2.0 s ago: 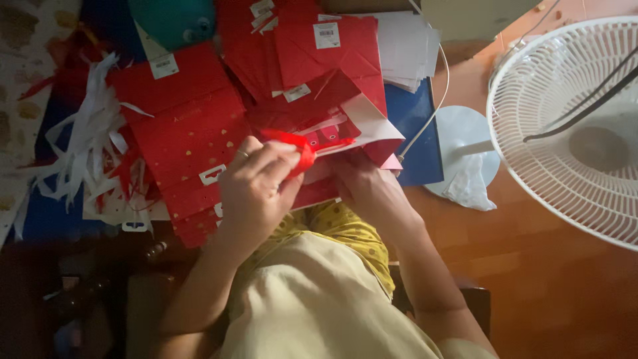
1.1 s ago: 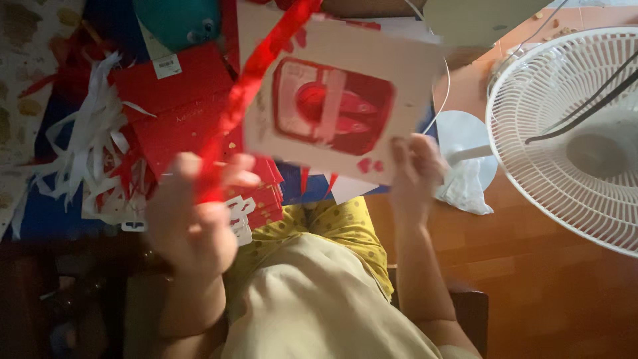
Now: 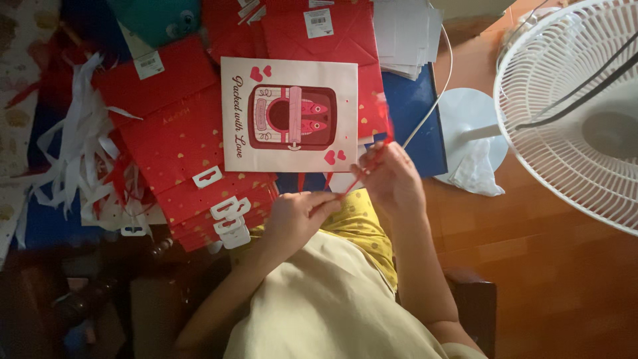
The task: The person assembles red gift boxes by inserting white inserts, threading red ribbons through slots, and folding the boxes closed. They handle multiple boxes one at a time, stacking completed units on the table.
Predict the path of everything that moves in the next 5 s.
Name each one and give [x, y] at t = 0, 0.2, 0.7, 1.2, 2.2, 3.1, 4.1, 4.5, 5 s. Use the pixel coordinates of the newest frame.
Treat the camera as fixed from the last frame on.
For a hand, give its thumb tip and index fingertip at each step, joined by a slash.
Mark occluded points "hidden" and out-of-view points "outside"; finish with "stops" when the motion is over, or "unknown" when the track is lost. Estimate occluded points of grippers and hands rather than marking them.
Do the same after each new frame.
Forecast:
white and red 'Packed with Love' gift bag: [290, 116] [290, 116] [292, 115] [283, 118] [287, 117] [287, 124] [275, 124] [271, 124] [266, 128]
red ribbon: [367, 168] [370, 176] [362, 175] [346, 155] [346, 146] [307, 137] [313, 147] [310, 143] [314, 136]
left hand: [339, 205]/[337, 195] [343, 223]/[339, 219] [357, 146]/[344, 126] [338, 143]/[331, 129] [333, 150]/[335, 140] [278, 113]/[275, 112] [322, 121]/[327, 112] [320, 129]/[316, 123] [321, 133]/[319, 124]
right hand: [391, 147]/[383, 153] [393, 147]/[385, 146] [397, 136]/[384, 133] [370, 147]/[367, 137] [344, 149]/[345, 145] [344, 152]/[346, 140] [339, 164]/[338, 150] [347, 140]/[337, 126] [333, 142]/[326, 136]

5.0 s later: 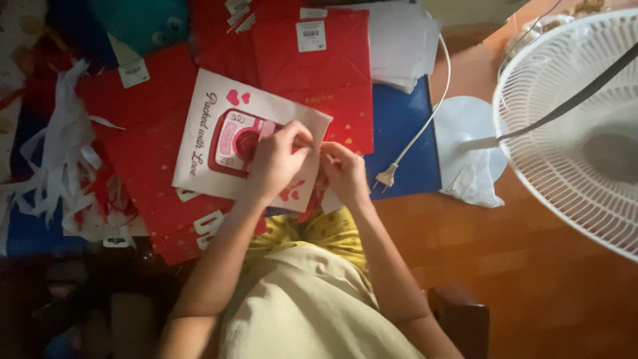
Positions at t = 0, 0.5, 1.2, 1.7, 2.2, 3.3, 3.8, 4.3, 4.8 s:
white and red 'Packed with Love' gift bag: [253, 141] [255, 145] [257, 144] [253, 143] [243, 145] [219, 168] [263, 173] [314, 103] [333, 99]
red ribbon: [302, 150] [300, 151] [305, 168] [295, 181] [251, 188] hidden [298, 245] [317, 174] [316, 175]
left hand: [309, 147]/[307, 139] [295, 133]/[292, 116] [318, 184]/[298, 155] [285, 187]/[279, 184] [247, 209]/[239, 209] [197, 216]/[196, 200] [215, 198]/[178, 175] [316, 171]/[301, 131] [203, 185]/[191, 167]
right hand: [322, 156]/[316, 149] [325, 152]/[323, 153] [371, 149]/[367, 144] [307, 228]/[288, 215] [281, 220]/[271, 210] [270, 249]/[257, 231] [334, 197]/[336, 167] [361, 153]/[381, 129] [273, 189]/[259, 176]

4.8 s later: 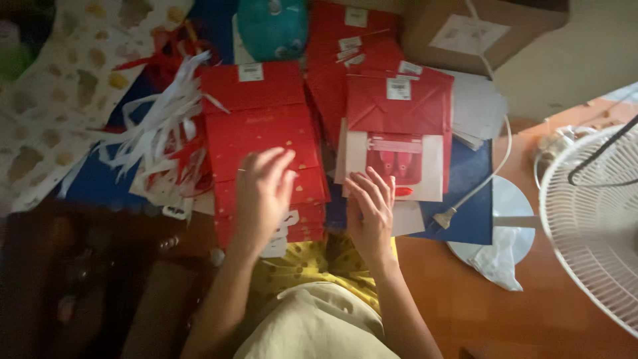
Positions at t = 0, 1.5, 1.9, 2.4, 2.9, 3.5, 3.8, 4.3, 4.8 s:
red gift bag with gold hearts: [259, 120] [356, 153] [348, 150] [348, 146] [383, 147] [391, 103] [385, 131] [388, 134] [376, 135]
left hand: [294, 175]/[291, 155] [358, 226]/[378, 191] [341, 215]/[350, 181] [345, 214]/[350, 180] [371, 181]/[377, 170] [343, 135]/[359, 128] [367, 224]/[391, 163] [386, 229]/[397, 197] [390, 240]/[402, 212]
right hand: [354, 196]/[347, 180] [418, 203]/[426, 176] [411, 204]/[415, 182] [416, 201]/[412, 186] [359, 202]/[360, 196] [433, 193]/[428, 191] [488, 142]/[487, 136] [458, 115]/[473, 108] [462, 108]/[477, 102]

